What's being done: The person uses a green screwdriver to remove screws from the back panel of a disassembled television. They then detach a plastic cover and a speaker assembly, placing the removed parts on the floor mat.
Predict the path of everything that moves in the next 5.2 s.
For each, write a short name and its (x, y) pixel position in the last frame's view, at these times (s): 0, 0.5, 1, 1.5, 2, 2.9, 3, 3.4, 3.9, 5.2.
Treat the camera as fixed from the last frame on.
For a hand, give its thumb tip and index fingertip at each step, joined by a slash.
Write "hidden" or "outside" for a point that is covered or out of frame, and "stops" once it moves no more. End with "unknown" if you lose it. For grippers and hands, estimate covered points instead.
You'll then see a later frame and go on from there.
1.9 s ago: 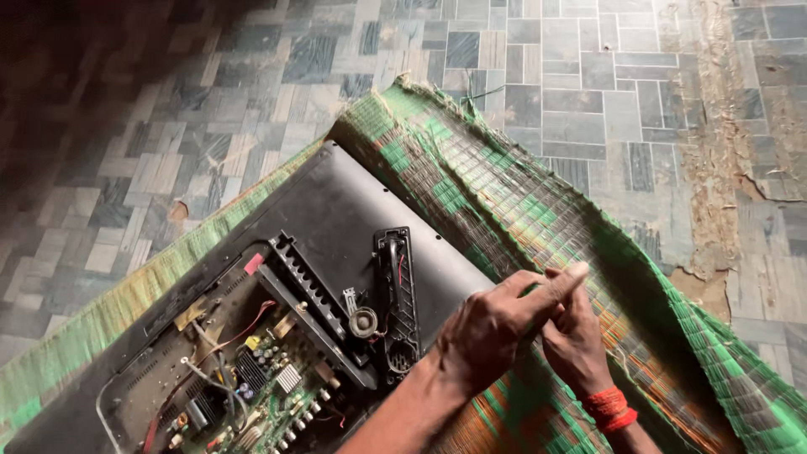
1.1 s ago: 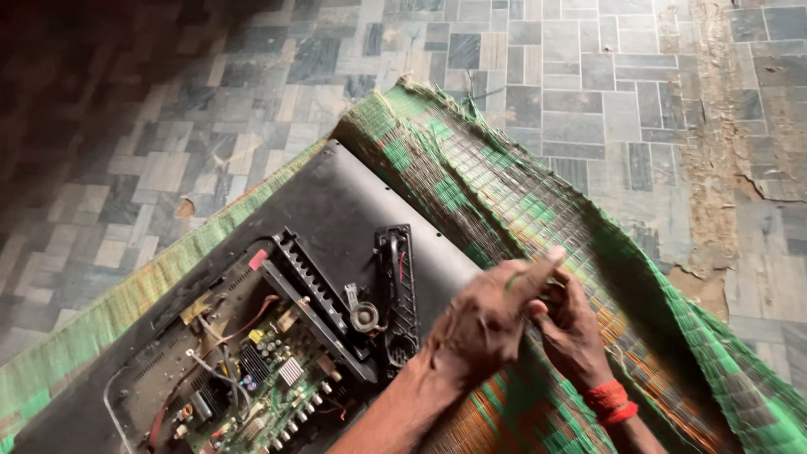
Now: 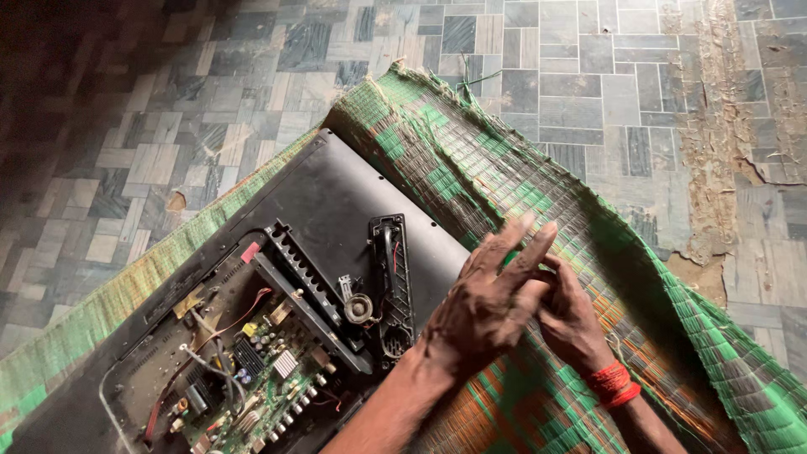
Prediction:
green-handled screwdriver: (512, 261) (516, 265) (520, 269) (517, 276) (514, 282) (513, 278) (513, 277) (515, 272) (518, 265) (497, 281)
left hand: (542, 280)/(558, 233) (546, 284)/(553, 236) (549, 286)/(564, 230) (537, 289)/(546, 241) (531, 283)/(541, 234) (533, 293)/(541, 238) (536, 292)/(539, 237) (533, 293)/(533, 231) (526, 273)/(528, 220) (524, 278)/(490, 269)
right hand: (527, 298)/(533, 259) (529, 300)/(534, 258) (530, 302)/(537, 259) (528, 303)/(535, 258) (530, 301)/(534, 259) (529, 299)/(534, 259) (529, 302)/(532, 258) (530, 303)/(531, 260) (523, 296)/(527, 260) (524, 294)/(516, 281)

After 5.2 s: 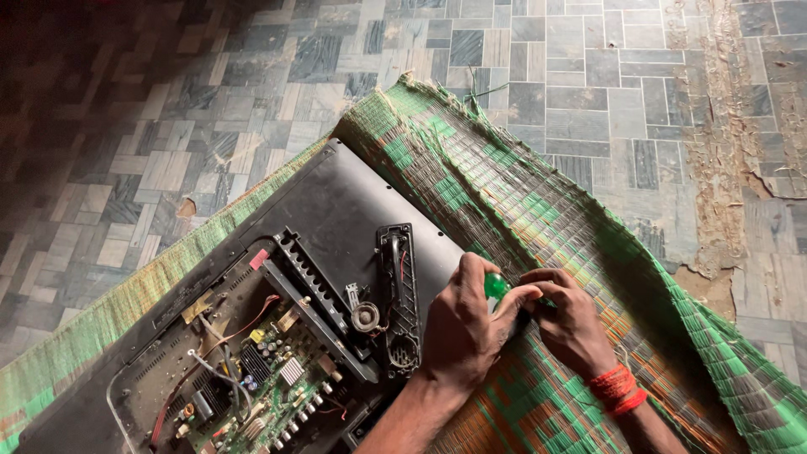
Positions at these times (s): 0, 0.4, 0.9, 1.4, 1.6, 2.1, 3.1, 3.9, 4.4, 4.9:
green-handled screwdriver: (503, 289) (499, 283) (493, 275) (477, 267) (469, 267) (439, 265) (409, 259) (396, 257) (394, 237) (389, 217)
left hand: (530, 286)/(496, 276) (520, 293)/(534, 269) (487, 280)/(495, 254) (481, 269)/(476, 243) (470, 269)/(466, 241) (440, 267)/(429, 239) (420, 251)/(398, 233) (409, 251)/(384, 235) (396, 239)/(385, 211) (391, 215)/(379, 186)
right hand: (530, 301)/(522, 288) (513, 306)/(523, 287) (519, 300)/(519, 291) (515, 300)/(524, 289) (510, 301)/(513, 285) (506, 304)/(504, 291) (479, 301)/(482, 289) (435, 322)/(439, 298) (452, 282)/(459, 236) (440, 262)/(468, 194)

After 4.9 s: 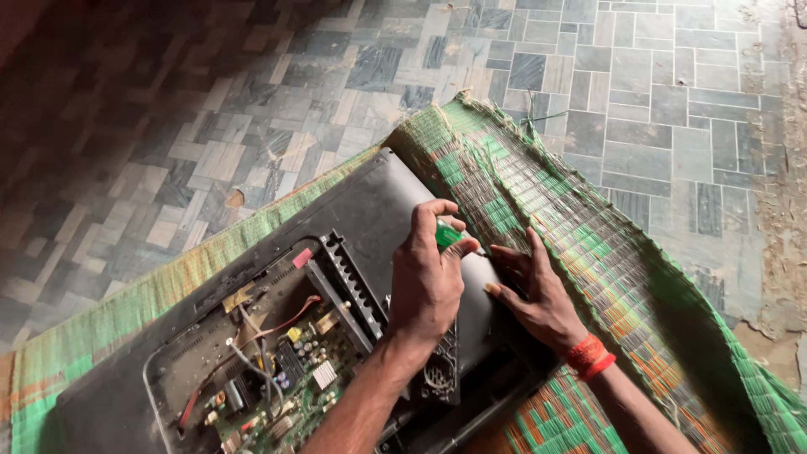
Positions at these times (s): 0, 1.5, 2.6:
green-handled screwdriver: (458, 241) hidden (434, 172)
left hand: (459, 239)/(452, 209) (512, 235)/(524, 204) (420, 172)/(431, 146)
right hand: (493, 289)/(528, 223) (500, 286)/(524, 213) (468, 219)/(469, 160)

